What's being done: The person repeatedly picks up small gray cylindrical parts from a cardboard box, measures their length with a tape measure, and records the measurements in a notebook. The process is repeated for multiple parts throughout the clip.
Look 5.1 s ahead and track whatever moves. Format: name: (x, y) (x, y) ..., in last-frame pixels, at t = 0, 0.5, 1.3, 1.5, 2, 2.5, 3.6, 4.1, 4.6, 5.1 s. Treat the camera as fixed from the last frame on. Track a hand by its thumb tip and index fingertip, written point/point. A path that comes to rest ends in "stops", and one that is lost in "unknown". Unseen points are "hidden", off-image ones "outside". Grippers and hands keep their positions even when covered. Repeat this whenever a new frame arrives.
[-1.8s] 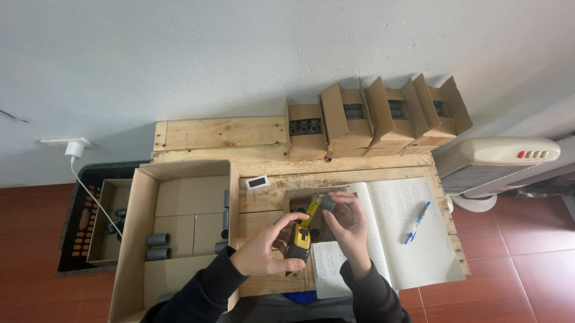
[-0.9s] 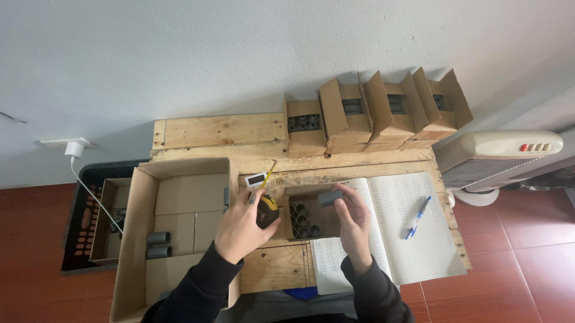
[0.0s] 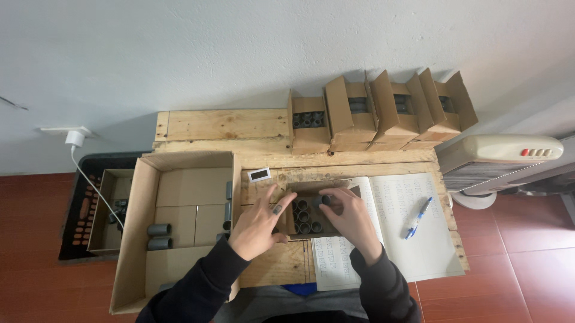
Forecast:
blue and white pen: (419, 218) (419, 218) (426, 217) (444, 215) (464, 221) (463, 219) (418, 218) stops
short gray plastic tube: (326, 200) (317, 213) stops
short gray plastic tube: (226, 225) (226, 225) (226, 225) (226, 225) (226, 225) (226, 225) hidden hidden (211, 211) (300, 212)
left hand: (285, 241)/(293, 191) (288, 239)/(294, 199) (288, 237)/(295, 196) (289, 238)/(295, 197) (289, 237)/(295, 197) (289, 237)/(295, 197) (275, 212)/(284, 188) (220, 225)/(220, 205) (218, 217)/(214, 208) (305, 215)/(295, 206)
right hand: (319, 207)/(318, 193) (322, 208)/(316, 207) (428, 212)/(424, 201) (443, 213)/(449, 206) (448, 212)/(445, 215) (446, 212)/(442, 217) (434, 215)/(425, 204) (398, 211)/(387, 204) (373, 212)/(362, 207) (305, 217)/(301, 200)

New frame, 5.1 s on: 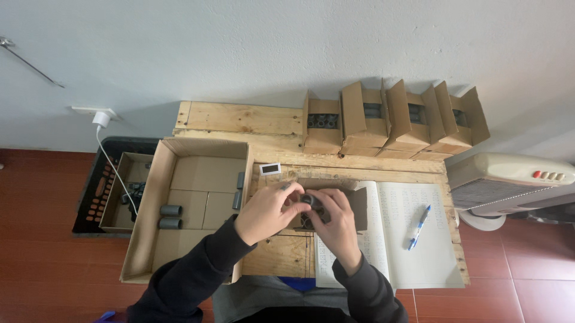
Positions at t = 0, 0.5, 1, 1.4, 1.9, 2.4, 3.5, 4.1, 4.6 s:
yellow and black tape measure: (273, 218) (276, 217) (302, 207) (304, 217) (305, 218) (306, 219) (311, 220) stops
short gray plastic tube: (306, 201) (340, 188) stops
left hand: (311, 204)/(302, 196) (276, 232)/(273, 216) (303, 225)/(307, 193) (304, 230)/(316, 202) (305, 231)/(316, 203) (305, 232)/(316, 204) (310, 236)/(319, 204) stops
right hand: (310, 208)/(308, 192) (332, 195)/(339, 182) (331, 196)/(339, 181) (333, 196)/(338, 182) (333, 198)/(339, 184) (333, 198)/(339, 184) (336, 194)/(337, 178) stops

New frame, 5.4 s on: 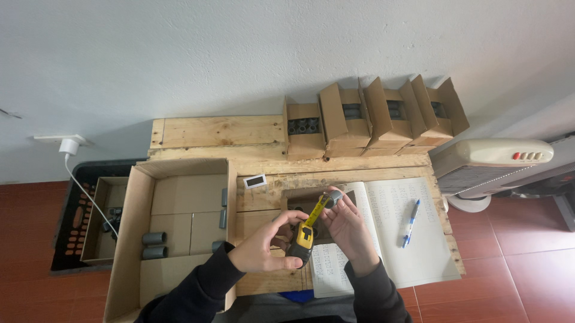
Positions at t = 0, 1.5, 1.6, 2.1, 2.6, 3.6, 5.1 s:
yellow and black tape measure: (302, 243) (302, 244) (302, 244) (300, 243) (300, 243) (300, 243) (265, 234)
short gray plastic tube: (333, 197) (330, 200) (330, 200) (331, 199) (328, 200) (329, 202) (322, 200)
left hand: (301, 262)/(308, 219) (302, 263)/(310, 221) (303, 264)/(310, 221) (302, 264)/(308, 217) (302, 261)/(307, 215) (303, 259)/(308, 213) (273, 245)/(259, 231)
right hand: (338, 201)/(328, 188) (338, 201)/(325, 191) (337, 202)/(325, 191) (335, 203)/(327, 190) (326, 208)/(331, 196) (324, 209)/(332, 198) (325, 205)/(325, 186)

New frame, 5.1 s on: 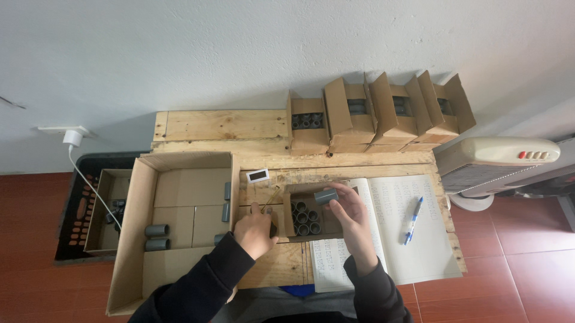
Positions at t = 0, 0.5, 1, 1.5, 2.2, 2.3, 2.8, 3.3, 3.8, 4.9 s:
blue and white pen: (413, 221) (413, 221) (413, 221) (420, 215) (463, 222) (460, 222) (459, 221) (426, 221) (417, 223) (417, 223)
short gray plastic tube: (326, 196) (321, 202) (313, 206) stops
short gray plastic tube: (227, 191) (227, 191) (227, 191) (227, 191) (227, 191) (227, 191) (227, 191) (227, 191) (227, 191) (211, 175)
left hand: (276, 240)/(263, 226) (288, 245)/(293, 201) (289, 240)/(295, 203) (291, 241)/(296, 203) (290, 241)/(297, 202) (290, 240)/(297, 202) (290, 240)/(297, 202) (290, 240)/(297, 202) (287, 241)/(299, 200) (219, 183)/(209, 175)
right hand: (330, 200)/(330, 181) (317, 206)/(315, 195) (324, 201)/(316, 196) (417, 209)/(424, 193) (445, 213)/(442, 218) (442, 213)/(440, 216) (442, 214)/(440, 218) (430, 216)/(425, 206) (437, 219)/(425, 207) (377, 206)/(366, 201)

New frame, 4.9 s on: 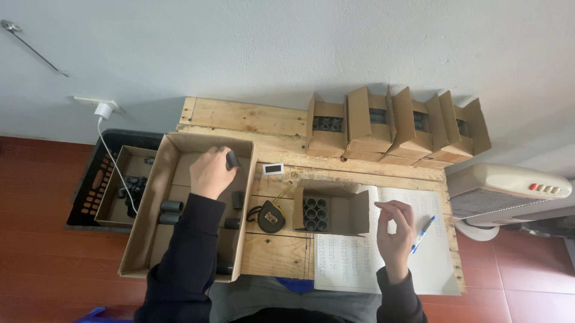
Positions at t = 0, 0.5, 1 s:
short gray plastic tube: (231, 160) (318, 210) (342, 184)
left hand: (237, 169)/(229, 160) (314, 218)/(322, 199) (281, 224)/(275, 213)
right hand: (386, 210)/(376, 204) (311, 214)/(312, 204) (333, 190)/(338, 178)

